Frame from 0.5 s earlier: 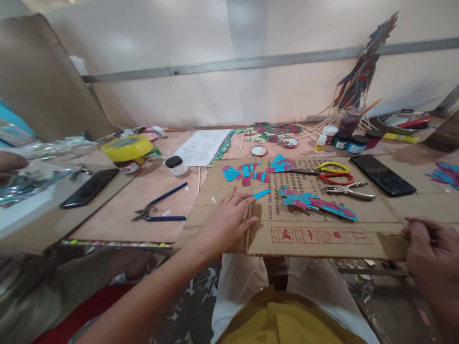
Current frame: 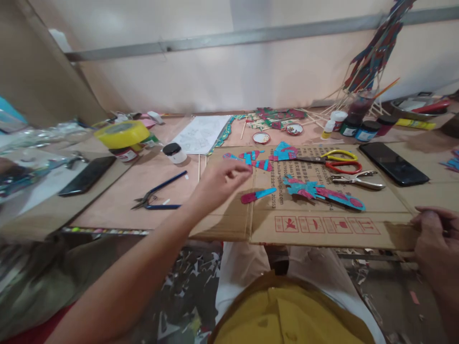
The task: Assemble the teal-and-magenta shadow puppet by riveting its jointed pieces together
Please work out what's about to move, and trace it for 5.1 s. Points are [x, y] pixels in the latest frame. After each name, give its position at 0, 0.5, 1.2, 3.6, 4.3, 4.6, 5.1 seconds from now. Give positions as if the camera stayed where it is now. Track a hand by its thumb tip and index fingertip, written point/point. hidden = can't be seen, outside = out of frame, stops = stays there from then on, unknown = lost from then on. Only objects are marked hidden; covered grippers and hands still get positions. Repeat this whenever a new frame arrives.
black smartphone: [393, 163] [393, 163] [393, 163] [393, 163] [403, 162] [403, 155] [419, 166]
pile of blue-and-magenta cutouts: [453, 161] [453, 161] [453, 161] outside outside stops
left hand: [252, 173]/[253, 175] [248, 147]/[249, 150] [254, 151]/[253, 155] [253, 152]/[252, 155] [251, 149]/[250, 154] [248, 147]/[247, 152] [240, 145]/[240, 149]

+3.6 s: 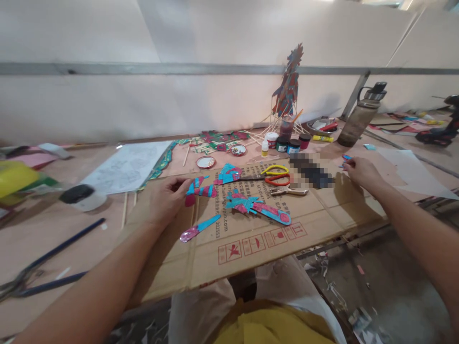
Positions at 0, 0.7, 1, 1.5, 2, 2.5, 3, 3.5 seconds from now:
small teal-and-magenta puppet piece: [229, 171] [229, 171] [229, 171] [229, 171] [229, 171] [229, 171] [230, 161] [242, 167]
black smartphone: [313, 171] [319, 167] [316, 163] [326, 170] stops
left hand: [190, 181]/[192, 184] [187, 179]/[188, 183] [183, 177]/[186, 182] [175, 176]/[178, 179] [168, 174]/[170, 178] [161, 173]/[164, 175] stops
right hand: [343, 165]/[344, 168] [324, 178]/[331, 163] [303, 163]/[306, 154] [289, 171]/[287, 164] [258, 164]/[254, 162] [227, 173]/[230, 163] [230, 169]/[230, 158] [245, 159]/[247, 150]

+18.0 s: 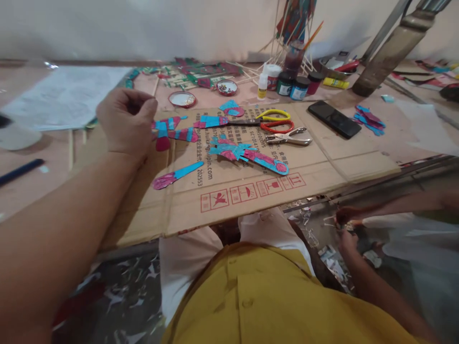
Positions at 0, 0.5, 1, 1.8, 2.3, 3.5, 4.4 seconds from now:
red-and-yellow handled scissors: [264, 121] [264, 121] [264, 121] [264, 121] [264, 121] [303, 85] [296, 90]
clear plastic strip: hidden hidden [349, 221] [224, 147] [227, 130] [235, 89] [233, 73]
left hand: [155, 105]/[155, 101] [156, 106]/[158, 102] [162, 110]/[162, 107] [214, 115]/[209, 127] [232, 108]/[221, 114] [245, 66]/[231, 82] [246, 64]/[235, 77]

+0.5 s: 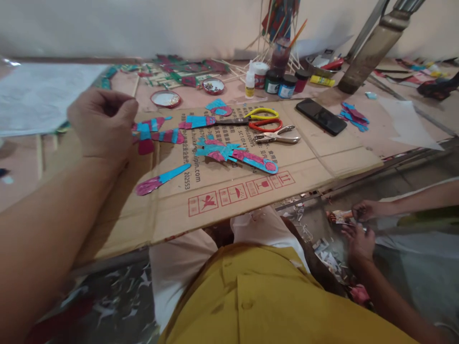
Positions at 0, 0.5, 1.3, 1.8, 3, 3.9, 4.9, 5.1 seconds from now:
red-and-yellow handled scissors: [253, 119] [253, 119] [253, 119] [253, 119] [288, 83] [281, 88] [263, 109] [264, 109]
clear plastic strip: hidden [338, 215] [210, 148] [211, 131] [218, 88] [215, 71] stops
left hand: [136, 107]/[137, 102] [143, 111]/[142, 108] [196, 115]/[193, 128] [214, 108]/[205, 114] [226, 64]/[213, 81] [228, 61]/[218, 75] [224, 61]/[213, 69] [227, 62]/[214, 72]
right hand: [354, 220]/[360, 226] [343, 200]/[340, 205] [203, 137]/[213, 127] [338, 238]/[324, 231] [267, 91]/[271, 87] [257, 86]/[255, 82] [246, 108]/[238, 114] [246, 106]/[242, 118]

